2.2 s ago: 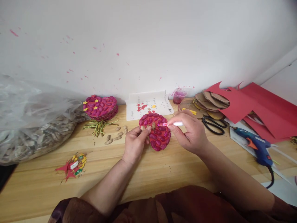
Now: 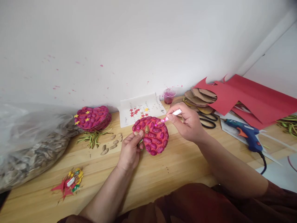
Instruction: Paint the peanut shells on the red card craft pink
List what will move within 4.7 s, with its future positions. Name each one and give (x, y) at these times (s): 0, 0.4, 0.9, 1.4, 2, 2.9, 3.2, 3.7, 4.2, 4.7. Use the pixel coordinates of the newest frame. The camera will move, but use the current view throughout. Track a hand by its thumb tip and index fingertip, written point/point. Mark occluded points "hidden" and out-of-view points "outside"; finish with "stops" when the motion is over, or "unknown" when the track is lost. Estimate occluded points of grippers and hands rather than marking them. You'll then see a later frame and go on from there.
right hand: (168, 115)/(168, 117) (169, 115)/(168, 117) (170, 115)/(169, 116) (169, 116)/(168, 118) (167, 119)/(167, 121) stops

